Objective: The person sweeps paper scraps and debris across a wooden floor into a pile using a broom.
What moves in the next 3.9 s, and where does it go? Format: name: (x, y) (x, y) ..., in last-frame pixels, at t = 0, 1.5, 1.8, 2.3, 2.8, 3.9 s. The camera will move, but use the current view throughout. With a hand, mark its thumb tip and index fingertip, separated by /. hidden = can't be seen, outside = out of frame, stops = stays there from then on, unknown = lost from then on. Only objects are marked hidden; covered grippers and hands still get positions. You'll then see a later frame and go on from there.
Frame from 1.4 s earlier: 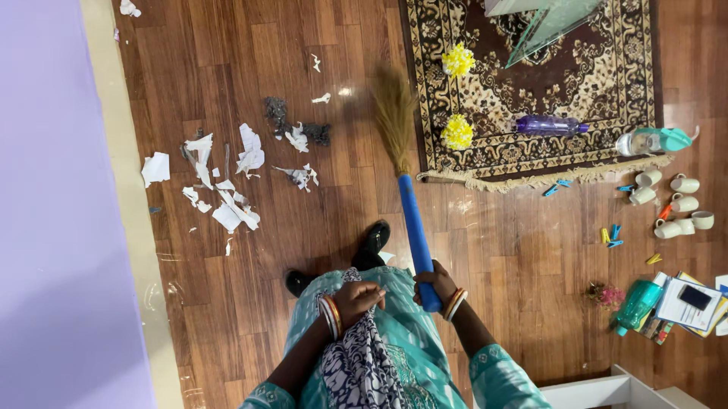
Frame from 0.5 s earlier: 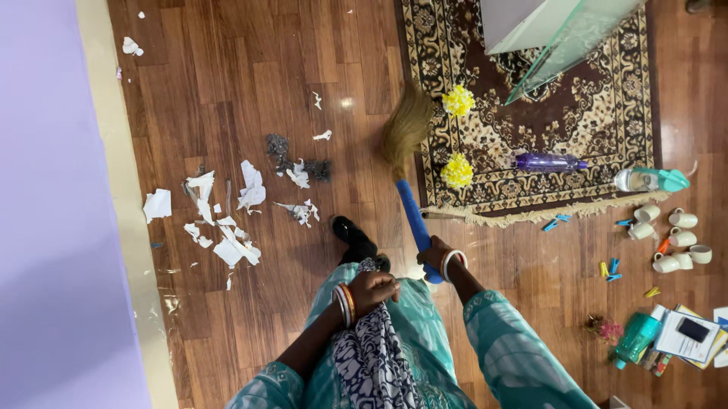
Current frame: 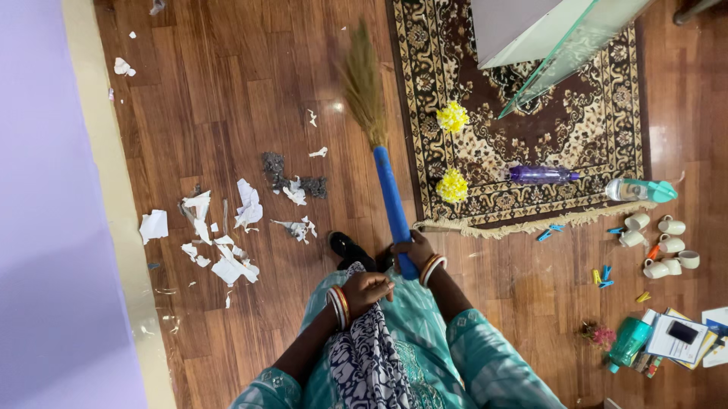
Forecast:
grass broom with blue handle: (381, 156) (396, 36) (388, 120) (332, 187) (355, 268) (311, 225)
left hand: (392, 285)/(389, 298) (449, 196)/(455, 211) (452, 208)/(458, 219) (450, 252)/(460, 257) (450, 257)/(462, 257) (433, 207)/(446, 208)
right hand: (394, 247)/(399, 239) (446, 118)/(444, 111) (425, 151)/(428, 155) (424, 208)/(418, 203) (395, 242)/(400, 247) (398, 185)/(397, 189)

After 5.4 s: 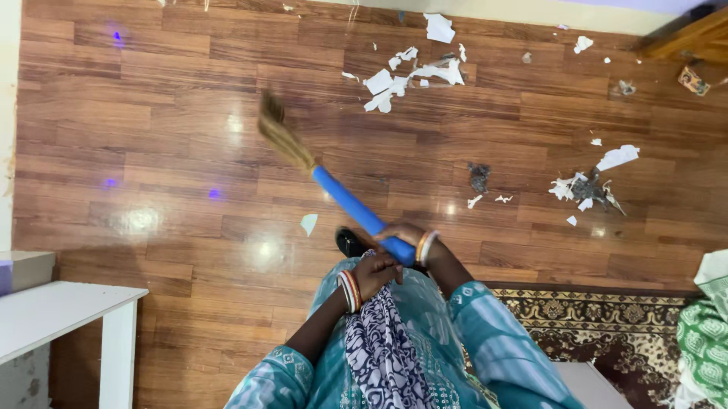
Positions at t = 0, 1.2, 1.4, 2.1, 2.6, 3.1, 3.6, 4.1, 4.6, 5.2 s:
grass broom with blue handle: (323, 178) (375, 142) (295, 173) (376, 106) (492, 100) (399, 77) (228, 54) (395, 30) (376, 51) (440, 66)
large squarish white paper scrap: (439, 28) (439, 28) (439, 28) (439, 28) (439, 28) (439, 28) (439, 28) (440, 27) (566, 66) (566, 66)
crumpled white paper scrap: (444, 73) (444, 73) (444, 73) (444, 73) (519, 97) (524, 104) stops
left hand: (399, 269)/(398, 281) (376, 250)/(377, 264) (367, 236)/(372, 248) (368, 193)/(372, 207) (391, 173)/(393, 188) (361, 147)/(362, 163) (267, 114)/(271, 129) (291, 93)/(292, 111) (333, 116)/(329, 132) (368, 120)/(361, 138)
right hand: (379, 236)/(375, 238) (426, 226)/(422, 233) (373, 217)/(370, 215) (405, 150)/(404, 157) (481, 158)/(469, 168) (423, 166)/(419, 167) (259, 87)/(263, 98) (404, 60)/(394, 73) (391, 134)/(391, 134) (440, 115)/(434, 124)

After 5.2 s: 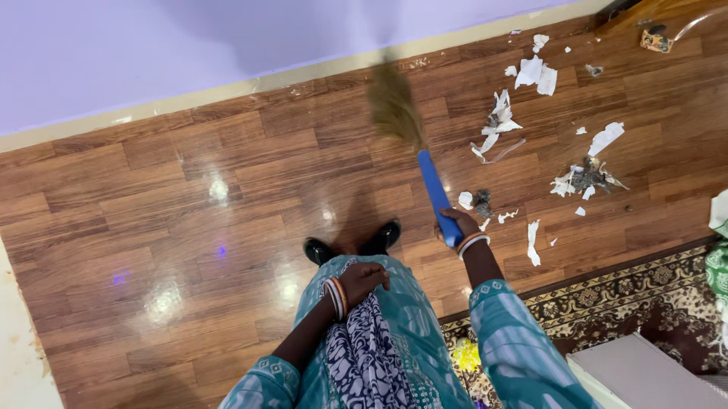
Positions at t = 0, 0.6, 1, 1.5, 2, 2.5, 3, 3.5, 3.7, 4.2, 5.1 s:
grass broom with blue handle: (424, 157) (355, 209) (440, 188) (449, 154) (434, 114) (486, 82) (509, 137) (567, 87) (523, 72) (583, 65) (572, 28)
large squarish white paper scrap: (529, 73) (529, 73) (529, 73) (529, 73) (529, 73) (529, 73) (529, 73) (695, 88) (716, 83) stops
left hand: (388, 273)/(386, 287) (408, 251)/(407, 264) (420, 248)/(416, 261) (424, 241)/(419, 253) (407, 177)/(397, 193) (420, 152)/(407, 167) (449, 141)/(436, 154) (494, 130)/(479, 144) (500, 125)/(483, 138) (503, 114)/(489, 129) (532, 42)/(516, 53)
right hand: (440, 207)/(436, 211) (413, 247)/(406, 251) (495, 225)/(474, 235) (466, 237)/(462, 231) (464, 159)/(448, 165) (467, 172)/(464, 173) (510, 190)/(497, 193) (534, 152)/(529, 153) (514, 135)/(506, 138) (531, 123)/(530, 124) (536, 79)/(531, 83)

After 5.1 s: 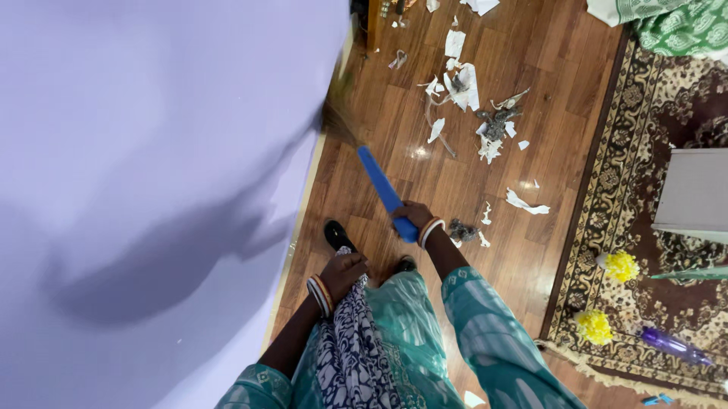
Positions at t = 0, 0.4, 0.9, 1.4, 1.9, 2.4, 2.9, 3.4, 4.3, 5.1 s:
grass broom with blue handle: (365, 155) (365, 138) (395, 142) (396, 232) (444, 374) (420, 253) (443, 280) (369, 295) (448, 357) (505, 275)
small gray dust clump: (462, 231) (462, 231) (462, 231) (462, 231) (462, 231) (475, 192) (476, 79) stops
narrow white paper strip: (526, 204) (526, 204) (526, 204) (526, 204) (526, 204) (526, 204) (526, 204) (526, 204) (526, 204) (580, 196)
left hand: (368, 261)/(369, 273) (347, 247)/(347, 261) (354, 261)/(352, 271) (351, 332)/(349, 338) (353, 373)/(344, 373) (346, 333)/(339, 330) (350, 329)/(339, 327) (339, 333)/(326, 330) (353, 324)/(341, 322) (421, 313)/(411, 316)
right hand: (392, 212)/(392, 209) (374, 228)/(375, 217) (386, 208)/(389, 207) (381, 334)/(384, 322) outside (372, 293)/(383, 294) (384, 352)/(391, 339) (330, 355)/(348, 346) (388, 386)/(392, 386) (458, 352)/(468, 338)

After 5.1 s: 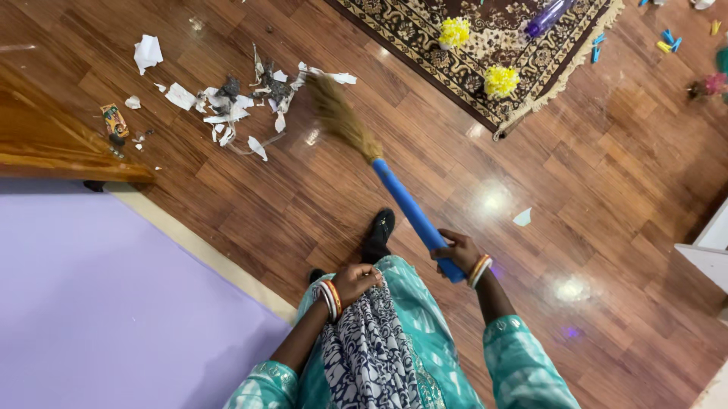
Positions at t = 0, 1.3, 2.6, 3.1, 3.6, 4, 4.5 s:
grass broom with blue handle: (386, 174) (437, 92) (322, 1) outside outside outside (321, 44)
narrow white paper strip: (334, 77) (232, 36) stops
left hand: (377, 275)/(379, 283) (423, 170)/(421, 179) (343, 71)/(346, 81) outside outside outside outside
right hand: (432, 253)/(431, 232) (464, 157)/(462, 147) (357, 46)/(357, 46) outside outside outside outside

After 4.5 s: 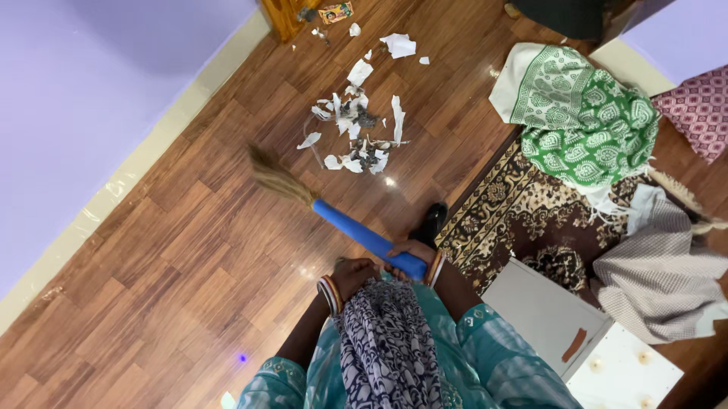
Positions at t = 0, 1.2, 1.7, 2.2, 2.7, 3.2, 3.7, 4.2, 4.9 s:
grass broom with blue handle: (330, 214) (436, 104) (365, 194) (436, 91) (406, 189) (442, 119) (368, 260) (393, 209) (342, 221)
left hand: (377, 271)/(378, 278) (449, 211)/(452, 221) (436, 225)/(439, 231) (441, 230)/(447, 236) (457, 218)/(460, 228) (455, 234)/(461, 241) (441, 268)/(447, 273) (434, 289)/(441, 295) (403, 236)/(411, 238)
right hand: (390, 253)/(384, 261) (498, 174)/(486, 175) (415, 219)/(416, 226) (465, 155)/(463, 159) (472, 202)/(462, 215) (478, 173)/(474, 173) (448, 252)/(443, 253) (455, 206)/(449, 212) (398, 219)/(400, 232)

